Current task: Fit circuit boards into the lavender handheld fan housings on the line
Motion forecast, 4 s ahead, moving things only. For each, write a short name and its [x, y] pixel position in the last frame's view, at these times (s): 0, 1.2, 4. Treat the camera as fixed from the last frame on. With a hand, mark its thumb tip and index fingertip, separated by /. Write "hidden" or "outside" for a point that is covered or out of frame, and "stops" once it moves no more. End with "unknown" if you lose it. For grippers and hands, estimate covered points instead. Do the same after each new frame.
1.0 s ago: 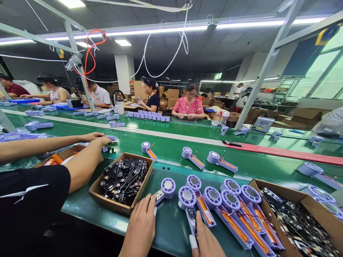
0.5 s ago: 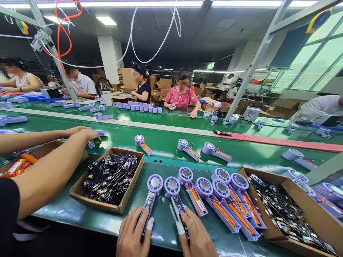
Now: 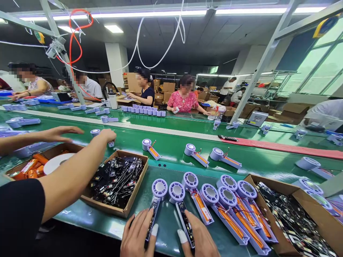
lavender fan housing with circuit board: [157, 198] [158, 200] [201, 151]
lavender fan housing with circuit board: [180, 203] [181, 203] [207, 148]
lavender fan housing with orange battery: [111, 141] [111, 141] [131, 144]
left hand: [152, 228]/[154, 210] [152, 224]/[157, 207] [73, 174]/[93, 170]
right hand: [185, 233]/[185, 212] [185, 230]/[183, 212] [148, 150]/[151, 147]

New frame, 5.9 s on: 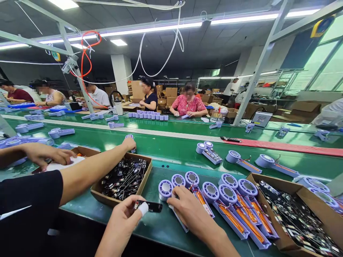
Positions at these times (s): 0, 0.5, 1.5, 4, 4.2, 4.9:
lavender fan housing with orange battery: [170, 198] [169, 206] [168, 208] [167, 198] [172, 205] [171, 208]
black circuit board: [150, 207] [151, 216] [153, 219] hidden hidden [161, 215]
left hand: [149, 206]/[147, 206] [160, 215]/[160, 214] [159, 219]/[160, 224] unknown
right hand: [176, 203]/[169, 205] [176, 211]/[168, 209] [171, 219]/[163, 218] [174, 208]/[172, 202] [180, 201]/[178, 198] [172, 219]/[165, 220]

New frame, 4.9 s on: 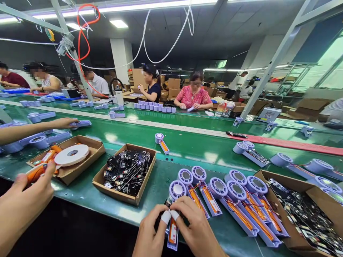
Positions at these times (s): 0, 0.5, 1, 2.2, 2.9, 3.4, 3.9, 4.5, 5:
black circuit board: [166, 208] [164, 206] [163, 212] [159, 218] [165, 214] stops
left hand: [170, 213]/[173, 213] [167, 215]/[170, 216] [166, 214]/[163, 202] [162, 222]/[165, 204] [162, 226]/[176, 207] [163, 221]/[165, 201] [164, 220]/[165, 204] [166, 224]/[168, 207] [165, 221]/[170, 211]
right hand: [176, 212]/[169, 214] [174, 216]/[166, 217] [176, 207]/[173, 213] [189, 212]/[175, 202] [177, 211]/[172, 215] [175, 213]/[171, 218] [176, 211]/[170, 214] [174, 214]/[176, 216] [176, 208]/[172, 213]

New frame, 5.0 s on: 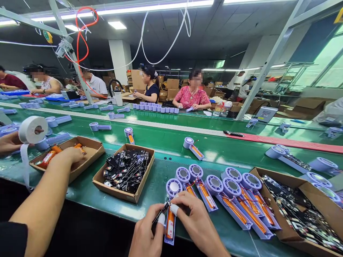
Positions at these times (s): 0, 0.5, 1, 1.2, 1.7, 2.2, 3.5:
black circuit board: [161, 213] [159, 212] [162, 214] [163, 215] [161, 219] [157, 215] [174, 224]
left hand: [163, 218]/[168, 209] [162, 217]/[165, 207] [165, 216]/[170, 208] [165, 218]/[171, 209] [167, 218]/[171, 209] [163, 215]/[169, 208] [169, 208]/[166, 197]
right hand: [174, 206]/[170, 210] [175, 206]/[174, 207] [178, 208]/[175, 210] [179, 209]/[175, 211] [176, 209]/[173, 211] [172, 206]/[168, 208] [185, 229]/[182, 233]

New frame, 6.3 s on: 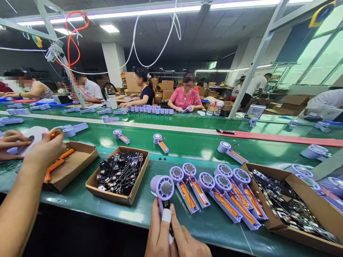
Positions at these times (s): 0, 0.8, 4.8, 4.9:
lavender fan housing with orange battery: [164, 198] [160, 187] [157, 184] [157, 184]
lavender fan housing with orange battery: [181, 184] [181, 184] [181, 201] [181, 199]
black circuit board: [168, 213] [163, 199] [148, 193] [148, 193]
left hand: [167, 217]/[163, 203] [133, 173]/[135, 175] [165, 210]/[169, 215] [164, 214]/[166, 213]

